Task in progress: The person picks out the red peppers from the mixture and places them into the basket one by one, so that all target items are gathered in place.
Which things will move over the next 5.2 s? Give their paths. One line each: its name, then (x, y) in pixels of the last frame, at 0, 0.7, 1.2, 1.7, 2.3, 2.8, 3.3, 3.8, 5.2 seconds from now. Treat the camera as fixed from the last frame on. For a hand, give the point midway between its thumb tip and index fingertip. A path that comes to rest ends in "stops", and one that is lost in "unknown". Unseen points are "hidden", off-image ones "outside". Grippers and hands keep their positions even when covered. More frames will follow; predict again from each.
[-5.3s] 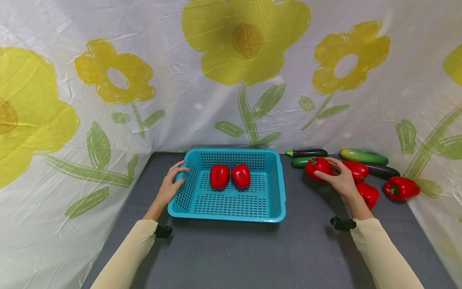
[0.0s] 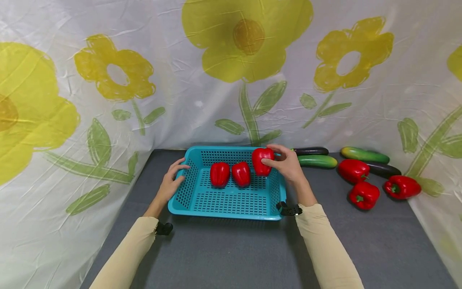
red bell pepper: (263, 161) (263, 161) (260, 174) stops
right hand: (256, 153) (257, 153) (259, 149) (265, 148) (280, 152) (291, 162) (304, 166) (325, 169) (359, 179)

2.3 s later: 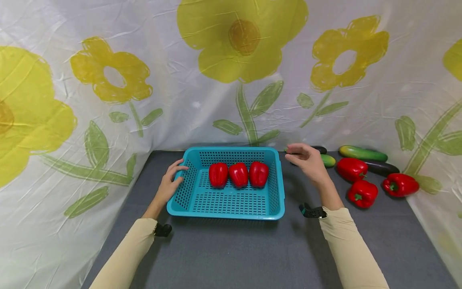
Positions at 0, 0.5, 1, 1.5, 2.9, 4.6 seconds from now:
right hand: (278, 152) (289, 161) (302, 166) (323, 168) (357, 178) (350, 188)

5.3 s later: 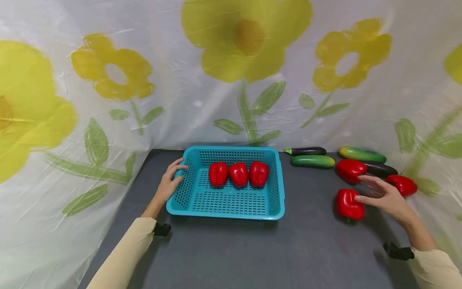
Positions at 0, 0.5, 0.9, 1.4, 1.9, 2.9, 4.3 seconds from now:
red bell pepper: (349, 205) (345, 200) (345, 200) (344, 197) (343, 199) (328, 185) (301, 170)
right hand: (347, 186) (345, 190) (337, 190) (336, 192) (333, 195) (319, 182) (292, 170)

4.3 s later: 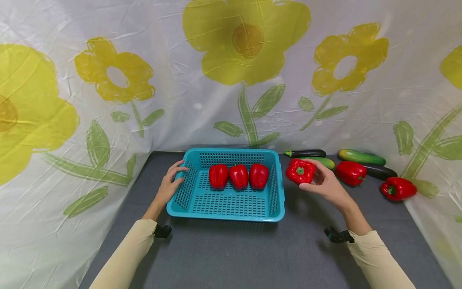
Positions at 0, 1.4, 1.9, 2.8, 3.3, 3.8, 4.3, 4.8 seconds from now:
red bell pepper: (300, 172) (266, 166) (254, 170) (247, 171) (234, 176) (221, 178) (219, 181) (217, 184)
right hand: (292, 172) (260, 163) (249, 163) (239, 163) (225, 168) (216, 170) (214, 173) (212, 176)

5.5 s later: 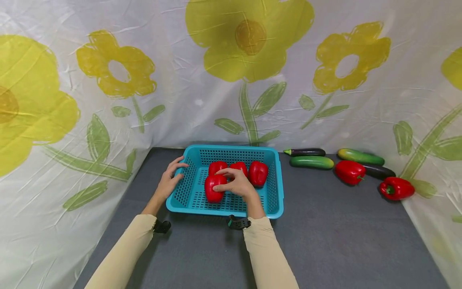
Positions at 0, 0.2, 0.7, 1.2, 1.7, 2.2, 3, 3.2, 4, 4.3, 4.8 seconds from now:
right hand: (209, 179) (208, 181) (209, 184) (213, 179) (217, 174) (228, 168) (244, 173) (251, 174) (280, 173) (293, 177) (313, 181)

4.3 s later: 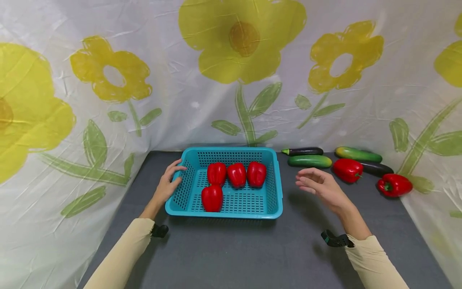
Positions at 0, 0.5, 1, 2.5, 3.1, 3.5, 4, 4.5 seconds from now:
right hand: (291, 177) (311, 180) (327, 178) (347, 165) (347, 164) (341, 165) stops

